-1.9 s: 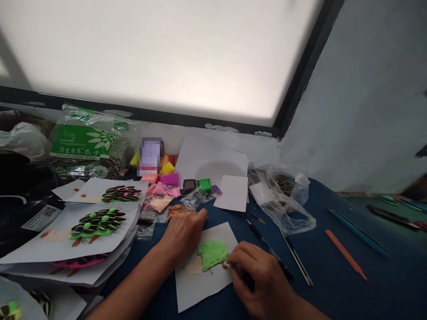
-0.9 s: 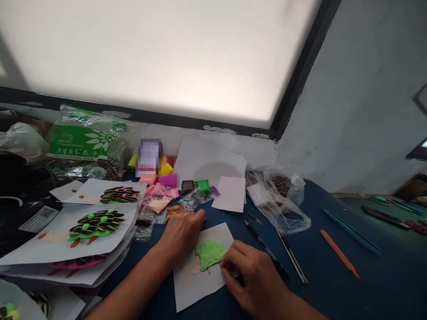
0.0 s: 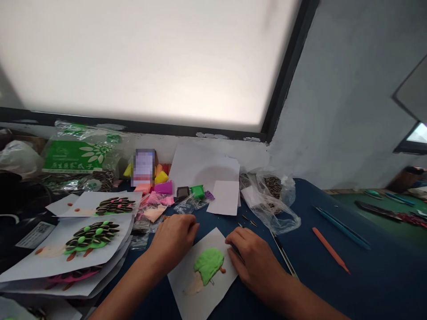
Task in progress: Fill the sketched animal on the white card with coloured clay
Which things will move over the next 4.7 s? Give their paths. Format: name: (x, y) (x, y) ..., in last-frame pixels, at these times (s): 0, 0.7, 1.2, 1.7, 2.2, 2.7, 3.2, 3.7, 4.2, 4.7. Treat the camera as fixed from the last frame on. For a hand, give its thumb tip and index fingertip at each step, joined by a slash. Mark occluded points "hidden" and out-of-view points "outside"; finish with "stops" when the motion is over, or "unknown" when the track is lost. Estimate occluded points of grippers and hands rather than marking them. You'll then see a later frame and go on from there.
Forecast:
small brown clay piece: hidden (222, 239) (221, 241) (216, 232) hidden hidden hidden hidden hidden hidden
left hand: (194, 225)/(194, 235) (231, 234)/(218, 257) (227, 241)/(220, 256) (220, 234)/(217, 239) (199, 207)/(190, 220) (193, 222)/(190, 229) (185, 222)/(189, 226) (191, 221)/(192, 226) (201, 239)/(202, 239) (202, 238)/(202, 240)
right hand: (232, 249)/(225, 250) (222, 240)/(217, 245) (223, 242)/(217, 248) (230, 239)/(226, 242) (225, 254)/(218, 261) (224, 255)/(232, 269) (225, 270)/(222, 273) (228, 271)/(226, 278) (229, 273)/(227, 279) (231, 260)/(230, 267)

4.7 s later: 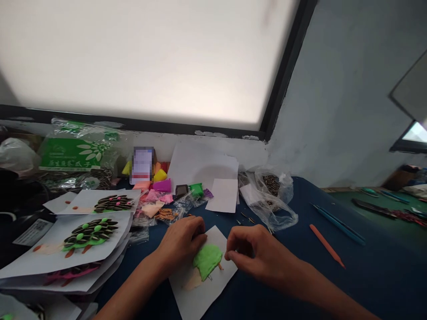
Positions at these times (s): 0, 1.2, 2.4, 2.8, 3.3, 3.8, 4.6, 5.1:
white card with green clay animal: (203, 270) (210, 286) (203, 271) (206, 269) (203, 264) stops
left hand: (201, 234)/(202, 237) (232, 251)/(225, 261) (180, 235)/(180, 245) (190, 224)/(189, 230) (198, 219)/(195, 227) stops
right hand: (230, 255)/(228, 262) (209, 256)/(218, 239) (221, 229)/(208, 219) (222, 228)/(214, 229) (227, 275)/(226, 281) (220, 297)/(214, 278) (223, 288)/(217, 276) (226, 280)/(218, 270)

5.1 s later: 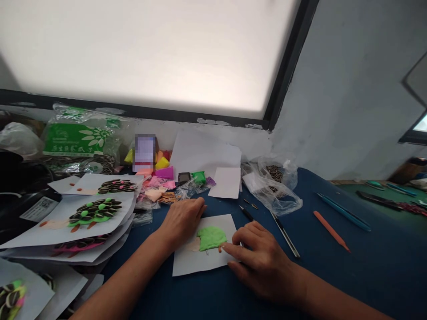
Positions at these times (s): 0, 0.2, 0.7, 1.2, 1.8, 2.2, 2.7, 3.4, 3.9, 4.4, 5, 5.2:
small brown clay piece: hidden hidden hidden hidden hidden hidden hidden (224, 196) (223, 197) (221, 210) (209, 250) (207, 251)
left hand: (202, 206)/(199, 212) (202, 206)/(198, 212) (202, 206)/(198, 213) (202, 207)/(198, 215) (202, 207)/(198, 215) (201, 207)/(197, 216) (202, 207)/(198, 215) (232, 191)/(228, 219) (229, 191)/(236, 215) (230, 215)/(227, 222) (200, 216)/(203, 218) (201, 220)/(202, 220)
right hand: (230, 258)/(222, 249) (229, 263)/(220, 256) (228, 263)/(221, 256) (228, 260)/(221, 253) (230, 260)/(223, 254) (230, 257)/(222, 252) (232, 256)/(224, 251) (221, 201)/(222, 195) (222, 199)/(220, 199) (223, 208)/(217, 209) (213, 243)/(210, 250) (212, 243)/(210, 251)

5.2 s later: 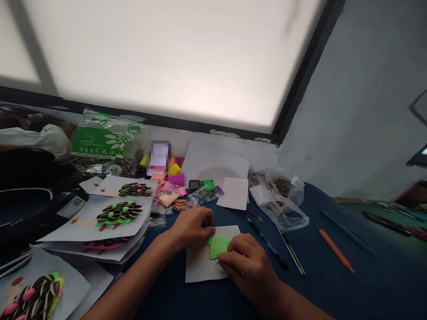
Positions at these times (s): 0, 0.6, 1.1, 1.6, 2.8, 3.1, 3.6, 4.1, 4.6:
right hand: (223, 253)/(220, 261) (221, 253)/(218, 264) (219, 256)/(217, 265) (224, 263)/(215, 264) (221, 269)/(216, 263) (225, 266)/(218, 261) (223, 269)/(216, 262) (223, 266)/(217, 262) (225, 266)/(218, 260)

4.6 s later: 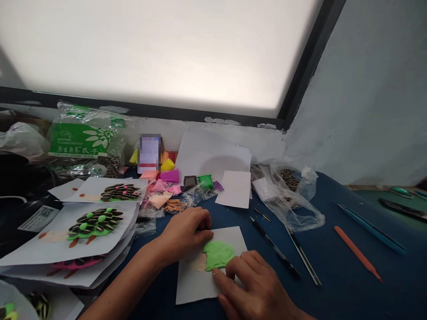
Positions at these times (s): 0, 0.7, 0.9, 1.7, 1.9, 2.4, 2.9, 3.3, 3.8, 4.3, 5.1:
right hand: (223, 284)/(215, 273) (231, 285)/(225, 279) (247, 266)/(244, 281) (242, 275)/(231, 272) (239, 280)/(228, 271) (243, 285)/(230, 270) (242, 277)/(232, 269) (242, 283)/(231, 271) (241, 283)/(231, 271) (243, 277)/(234, 274) (240, 284)/(229, 269)

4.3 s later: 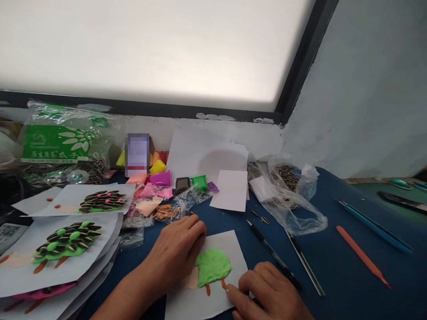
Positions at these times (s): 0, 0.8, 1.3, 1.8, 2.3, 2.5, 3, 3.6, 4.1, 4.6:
clear packet of brown clay: (165, 212) (165, 212) (165, 212) (165, 212) (165, 212) (165, 212) (165, 212) (165, 212) (180, 208) (184, 208)
left hand: (202, 231)/(201, 244) (202, 231)/(201, 244) (201, 231)/(200, 244) (202, 232)/(200, 245) (205, 232)/(203, 245) (205, 236)/(204, 247) (193, 232)/(197, 236) (192, 239)/(199, 247) (176, 213)/(181, 199) (174, 215)/(184, 205)
right hand: (238, 296)/(228, 290) (234, 304)/(223, 284) (235, 309)/(221, 287) (235, 313)/(223, 290) (250, 279)/(238, 270) (248, 280)/(264, 301) (243, 279)/(260, 300) (248, 268)/(239, 272) (220, 232)/(218, 244) (186, 210)/(188, 199)

